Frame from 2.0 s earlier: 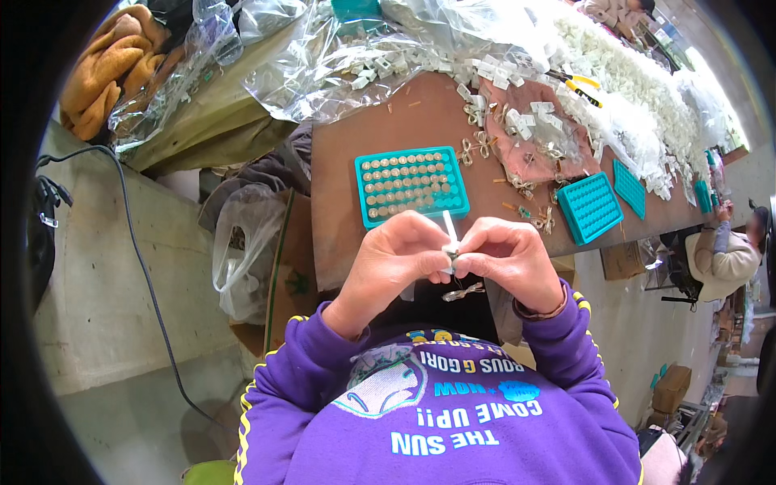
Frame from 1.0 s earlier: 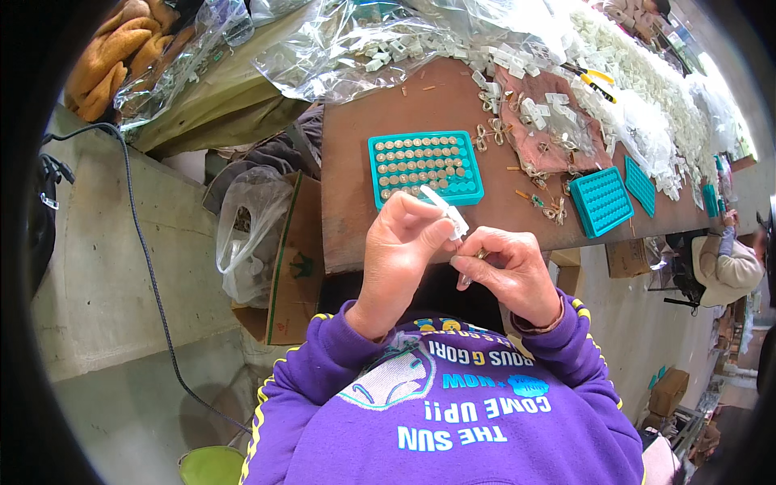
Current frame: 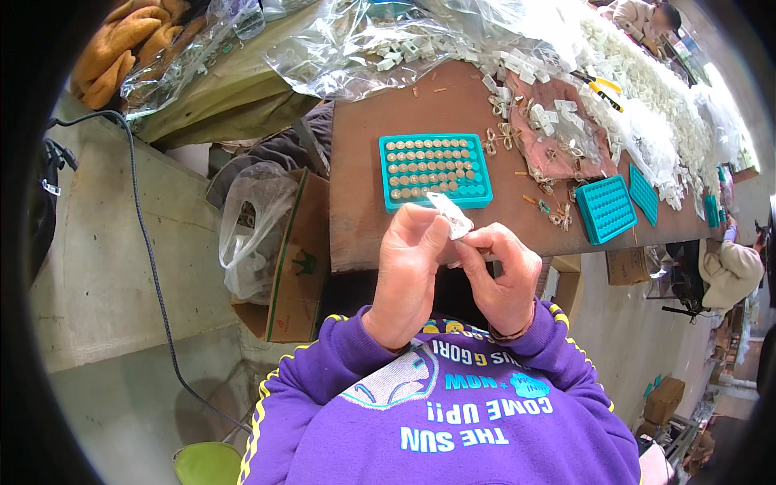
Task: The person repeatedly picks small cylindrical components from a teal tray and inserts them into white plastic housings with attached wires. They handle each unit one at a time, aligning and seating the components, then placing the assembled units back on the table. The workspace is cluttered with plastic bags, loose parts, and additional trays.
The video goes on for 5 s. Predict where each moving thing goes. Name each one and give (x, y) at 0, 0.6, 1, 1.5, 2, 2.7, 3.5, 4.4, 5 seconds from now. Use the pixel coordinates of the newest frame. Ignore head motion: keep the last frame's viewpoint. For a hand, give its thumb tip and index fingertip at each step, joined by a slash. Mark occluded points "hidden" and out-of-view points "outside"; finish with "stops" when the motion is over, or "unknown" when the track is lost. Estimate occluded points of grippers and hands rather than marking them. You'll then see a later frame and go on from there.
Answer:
left hand: (436, 216)/(442, 216) (422, 220)/(428, 217) (438, 225)/(441, 225) (438, 223)/(443, 225) (433, 221)/(442, 219) (450, 226)/(450, 219) (446, 220)/(452, 215) (443, 216)/(450, 211) (452, 221)/(456, 217)
right hand: (460, 246)/(467, 242) (468, 147)/(470, 140) (481, 135)/(480, 128) (474, 145)/(476, 137) (464, 144)/(458, 138) (471, 228)/(471, 222) (473, 231)/(463, 216) (479, 211)/(478, 202) (476, 225)/(474, 213)

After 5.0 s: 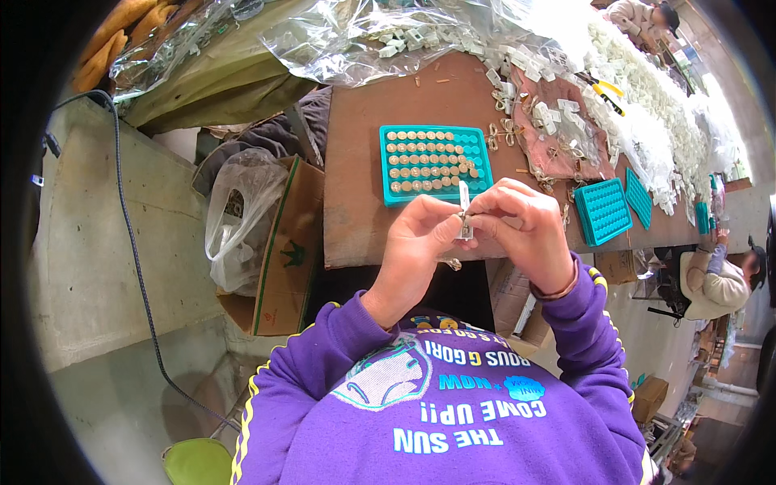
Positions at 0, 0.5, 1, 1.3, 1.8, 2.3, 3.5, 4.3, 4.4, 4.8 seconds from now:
white plastic housing with wire: (466, 216) (459, 212) (465, 226) (465, 231) (477, 232) (479, 223) (481, 223) stops
left hand: (454, 217)/(458, 213) (443, 212)/(451, 208) (445, 215)/(468, 206) (450, 214)/(469, 210) (460, 220)/(475, 211) (467, 221)/(472, 214) (466, 218)/(476, 211) (474, 217)/(481, 215) stops
right hand: (478, 222)/(477, 210) (474, 233)/(468, 211) (463, 241)/(472, 217) (468, 242)/(471, 216) (480, 246)/(484, 217) (546, 140)/(544, 135) (496, 218)/(498, 213) (496, 227)/(501, 222) stops

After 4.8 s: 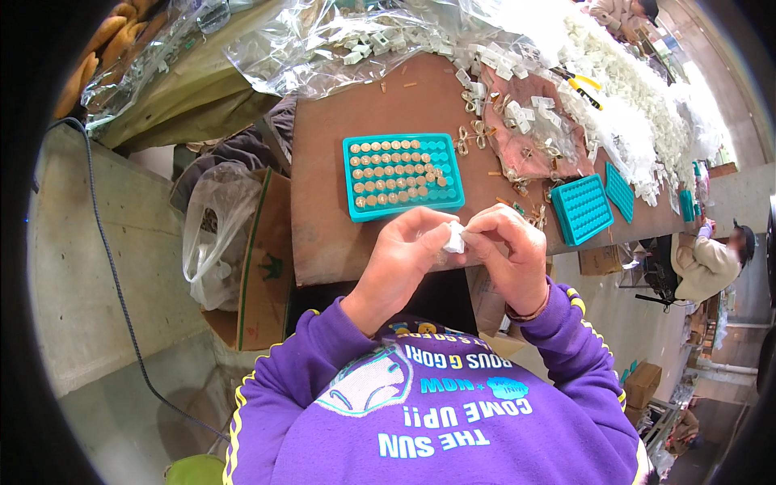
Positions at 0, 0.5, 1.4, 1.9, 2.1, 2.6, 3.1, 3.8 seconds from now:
white plastic housing: hidden hidden hidden (463, 89) (457, 85) (363, 137) (379, 241) (401, 231)
coiled wire with small circuit board: hidden hidden hidden hidden hidden hidden (457, 175) (458, 264)
left hand: (443, 224)/(453, 225) (442, 227)/(453, 229) (394, 69)/(406, 41) (449, 82)/(457, 76) (442, 69)/(443, 65) (343, 133)/(341, 130) (379, 219)/(400, 198) (444, 231)/(442, 217)
right hand: (470, 236)/(473, 233) (468, 237)/(468, 237) (517, 248)/(517, 244) (525, 271)/(522, 270) (528, 267)/(527, 265) (505, 104)/(499, 88) (508, 168)/(498, 157) (478, 229)/(455, 220)

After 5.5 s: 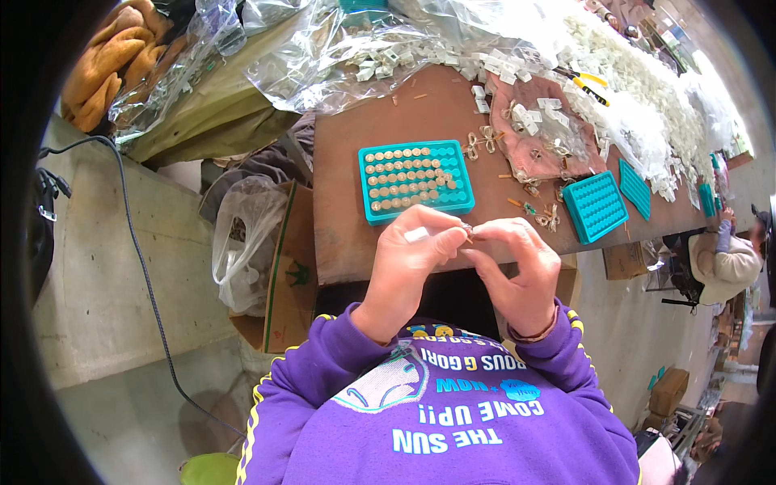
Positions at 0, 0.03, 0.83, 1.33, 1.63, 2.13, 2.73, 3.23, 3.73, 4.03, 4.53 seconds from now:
white plastic housing: (417, 234) (419, 235) (434, 226) (453, 249) (453, 231) (442, 227) (405, 214) (433, 224) (433, 222) (439, 220) (441, 219)
coiled wire with small circuit board: (468, 234) (469, 233) (465, 262) (456, 305) (471, 293) (455, 275) (436, 255) (432, 279) (434, 274) (439, 272) (442, 273)
left hand: (455, 231)/(456, 227) (458, 233)/(458, 226) (443, 245)/(431, 220) (451, 268)/(439, 250) (453, 255)/(443, 243) (441, 245)/(430, 235) (392, 223)/(401, 219) (418, 227)/(422, 225) (416, 226)/(424, 226) (425, 230)/(428, 227) (428, 230)/(434, 225)
right hand: (475, 246)/(482, 232) (475, 245)/(482, 231) (466, 241)/(458, 240) (457, 269)/(461, 253) (463, 248)/(471, 252) (466, 254)/(469, 247) (470, 209)/(470, 201) (463, 182)/(466, 174) (459, 179)/(458, 171) (455, 234)/(456, 223) (461, 238)/(449, 226)

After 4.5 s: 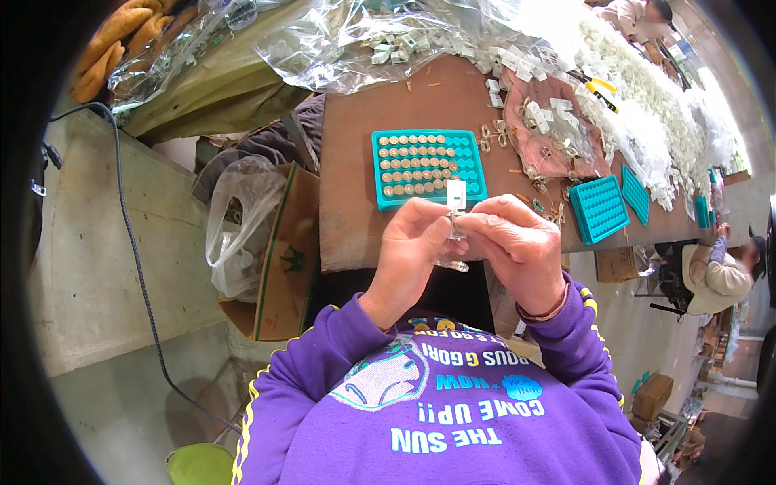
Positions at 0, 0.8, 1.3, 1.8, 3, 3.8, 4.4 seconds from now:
white plastic housing: (456, 209) (445, 203) (449, 204) (455, 211) (470, 233) stops
coiled wire with small circuit board: (452, 264) (449, 258) (443, 260) (446, 266) (453, 280) (470, 277) (475, 270)
left hand: (441, 219)/(446, 214) (426, 208)/(435, 204) (429, 208)/(437, 205) (441, 215)/(445, 213) (451, 221)/(472, 215) (468, 240)/(475, 227) (459, 224)/(481, 217)
right hand: (475, 229)/(466, 216) (477, 168)/(474, 149) (471, 187)/(471, 179) (466, 222)/(465, 211) (473, 238)/(477, 218) (480, 248)/(472, 223) (479, 239)/(481, 222)

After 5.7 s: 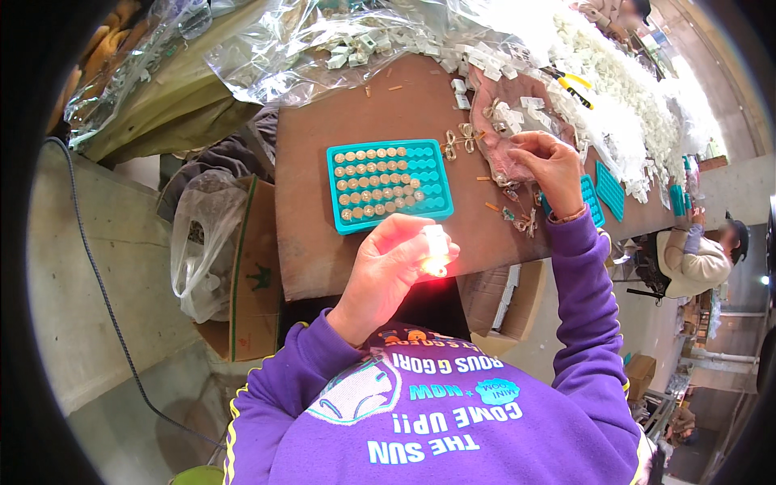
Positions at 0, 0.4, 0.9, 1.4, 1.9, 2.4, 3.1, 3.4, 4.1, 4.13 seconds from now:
white plastic housing: (435, 244) (433, 238) (441, 247) (439, 243) (437, 242) (473, 252) hidden hidden hidden hidden
white plastic housing: (462, 99) (462, 99) (462, 99) (462, 99) (462, 99) (462, 99) (456, 96) (438, 48) (394, 238) (401, 246)
left hand: (417, 239)/(426, 226) (414, 235)/(429, 222) (425, 236)/(444, 221) (424, 233)/(441, 219) (419, 235)/(438, 223) (453, 249)/(469, 238) (438, 87)/(447, 85) (409, 60)/(419, 42) (410, 225)/(423, 217) (414, 227)/(429, 219)
right hand: (511, 151)/(513, 144) (482, 222)/(476, 215) (460, 249)/(441, 234) (460, 238)/(463, 231) (455, 239)/(458, 236) (503, 244)/(510, 234) (530, 263)/(530, 261) (505, 174)/(504, 165) (521, 138)/(516, 126) (520, 138)/(516, 127)

